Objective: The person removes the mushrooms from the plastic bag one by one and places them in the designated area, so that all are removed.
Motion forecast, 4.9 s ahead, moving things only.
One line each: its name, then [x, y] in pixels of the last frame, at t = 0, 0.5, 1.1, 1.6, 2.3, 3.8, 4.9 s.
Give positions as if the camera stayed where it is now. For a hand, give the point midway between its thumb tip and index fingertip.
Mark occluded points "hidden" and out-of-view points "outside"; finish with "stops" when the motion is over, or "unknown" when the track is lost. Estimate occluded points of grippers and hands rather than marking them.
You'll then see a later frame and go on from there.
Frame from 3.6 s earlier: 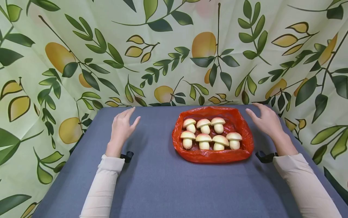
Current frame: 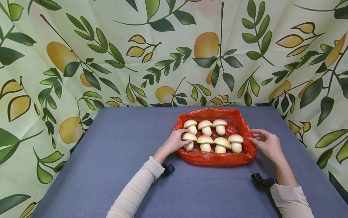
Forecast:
cream mushroom with reddish cap: [189, 140] [188, 138] [185, 137] [178, 134] [166, 131] [162, 129] [167, 129]
left hand: [193, 137] [192, 135] [188, 133] [180, 130] [166, 127] [164, 125] [170, 126]

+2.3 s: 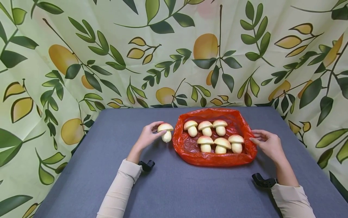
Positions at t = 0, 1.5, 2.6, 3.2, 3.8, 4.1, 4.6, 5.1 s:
left hand: [166, 127] [164, 126] [170, 127] [164, 125] [162, 124] [161, 124] [166, 124] [177, 126]

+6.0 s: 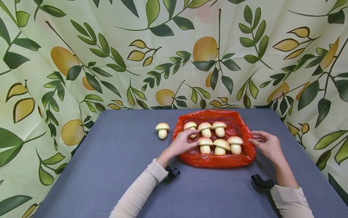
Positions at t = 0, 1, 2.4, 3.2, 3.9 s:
cream mushroom with reddish cap: [205, 145] [205, 144] [204, 140] [195, 137] [186, 136]
left hand: [201, 138] [208, 142] [207, 136] [198, 134] [188, 132]

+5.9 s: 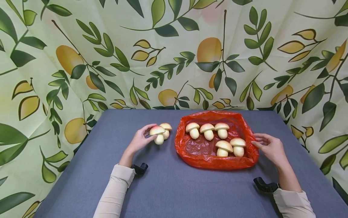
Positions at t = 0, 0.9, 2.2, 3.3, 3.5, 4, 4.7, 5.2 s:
cream mushroom with reddish cap: [158, 134] [150, 130] stops
left hand: [158, 131] [149, 127] [150, 126] [147, 124] [148, 123] [154, 124] [165, 126] [173, 128]

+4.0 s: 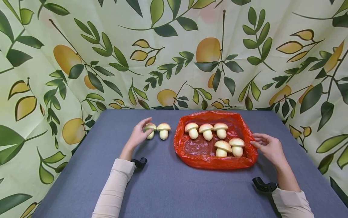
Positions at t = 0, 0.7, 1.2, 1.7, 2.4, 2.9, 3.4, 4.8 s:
left hand: [153, 124] [164, 126] [172, 128] [185, 131] [201, 136] [215, 143] [223, 146] [229, 146]

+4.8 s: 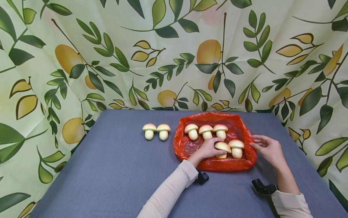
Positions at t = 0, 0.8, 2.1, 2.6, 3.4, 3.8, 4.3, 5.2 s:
cream mushroom with reddish cap: [222, 149] [220, 145] [210, 139] [197, 136] [181, 134] [172, 133] [163, 133] [145, 129]
left hand: [228, 147] [226, 142] [215, 135] [201, 131] [183, 130] [174, 129] [164, 130] [146, 126]

